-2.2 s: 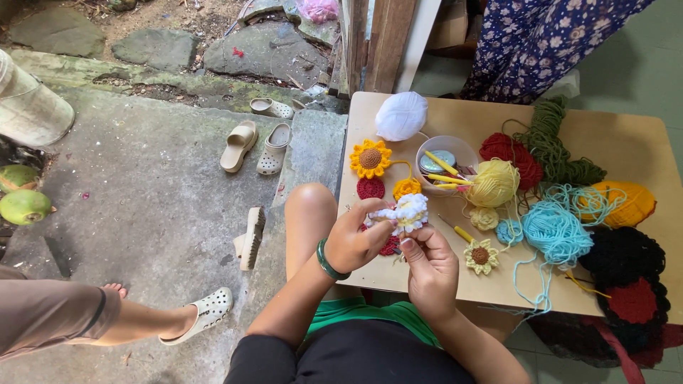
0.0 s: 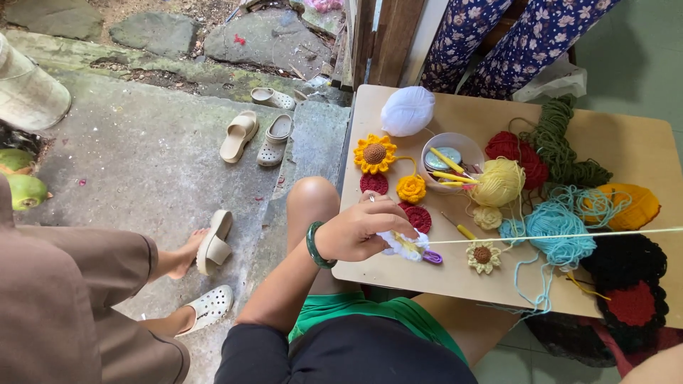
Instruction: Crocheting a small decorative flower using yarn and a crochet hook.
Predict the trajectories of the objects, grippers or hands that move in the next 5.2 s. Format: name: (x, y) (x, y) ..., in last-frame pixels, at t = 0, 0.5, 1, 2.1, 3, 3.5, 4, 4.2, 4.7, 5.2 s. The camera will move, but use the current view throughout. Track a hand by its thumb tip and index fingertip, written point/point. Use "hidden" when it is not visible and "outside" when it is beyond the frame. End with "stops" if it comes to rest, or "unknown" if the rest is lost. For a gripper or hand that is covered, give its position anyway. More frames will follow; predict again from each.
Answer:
left hand: (389, 236)/(414, 237) (383, 229)/(412, 229) (384, 224)/(402, 233) (397, 232)/(402, 243) (398, 240)/(403, 249) (400, 242)/(403, 252) (400, 240)/(402, 252) (400, 239)/(401, 251) (400, 242)/(400, 253) (403, 244)/(403, 254)

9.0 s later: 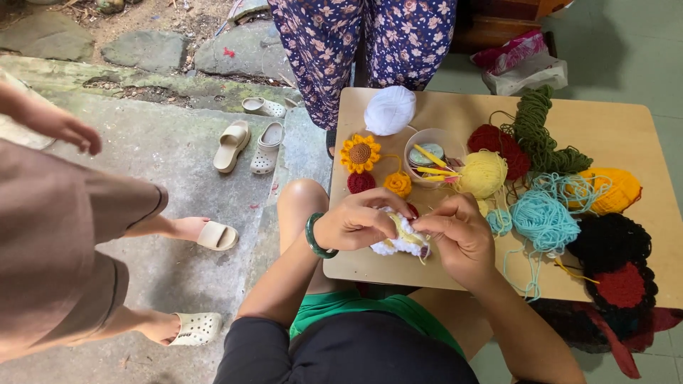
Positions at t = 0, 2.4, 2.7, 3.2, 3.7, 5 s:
white and yellow crocheted flower: (401, 235) (378, 186) (388, 198) (389, 203) stops
left hand: (393, 231)/(396, 238) (360, 197)/(368, 191) (366, 215)/(379, 198) (367, 220)/(382, 203) (367, 218)/(383, 206) (372, 222)/(383, 208)
right hand: (423, 224)/(414, 224) (599, 313)/(582, 325) (446, 262)/(434, 264) (401, 242)/(399, 231) (397, 242)/(395, 229) (392, 237)/(394, 236)

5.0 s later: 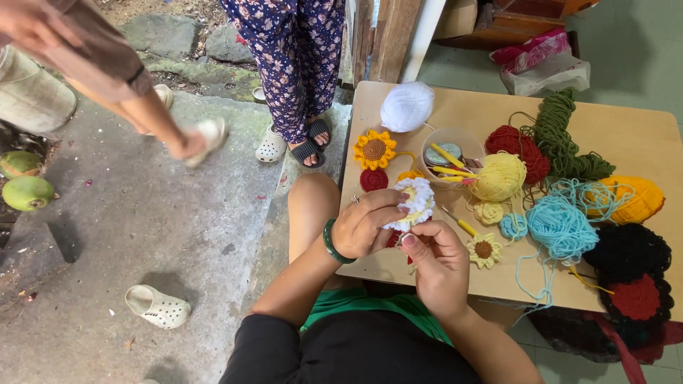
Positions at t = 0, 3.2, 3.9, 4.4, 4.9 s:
white and yellow crocheted flower: (412, 204) (412, 232) stops
left hand: (389, 222)/(402, 208) (392, 228)/(412, 233) (393, 227)/(397, 239) stops

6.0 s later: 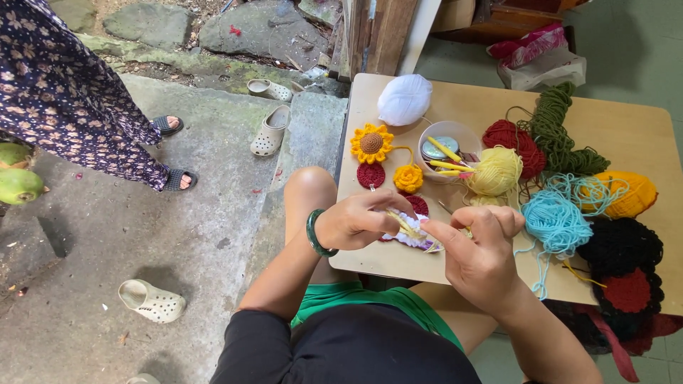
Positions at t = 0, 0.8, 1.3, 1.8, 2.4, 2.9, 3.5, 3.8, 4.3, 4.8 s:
right hand: (458, 225)/(424, 227) (453, 216)/(422, 232) (455, 223)/(425, 235) (461, 223)/(426, 235) (460, 227)/(426, 236) (454, 228)/(425, 236) (436, 218)/(423, 230) (434, 221)/(422, 234) (424, 224)/(417, 232) (420, 221)/(417, 226)

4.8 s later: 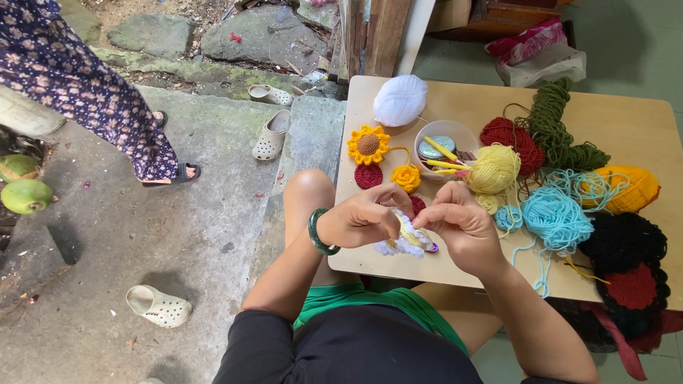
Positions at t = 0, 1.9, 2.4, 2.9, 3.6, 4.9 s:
white and yellow crocheted flower: (404, 237) (378, 180) (370, 176) (391, 185) (393, 193) (401, 197)
metal needle threaded with pale yellow yarn: hidden hidden hidden (565, 285) (397, 206) (405, 215)
left hand: (398, 231)/(398, 240) (371, 194)/(369, 182) (364, 182)/(362, 174) (381, 198)/(377, 192) (377, 205)/(383, 194) (389, 202)/(396, 196)

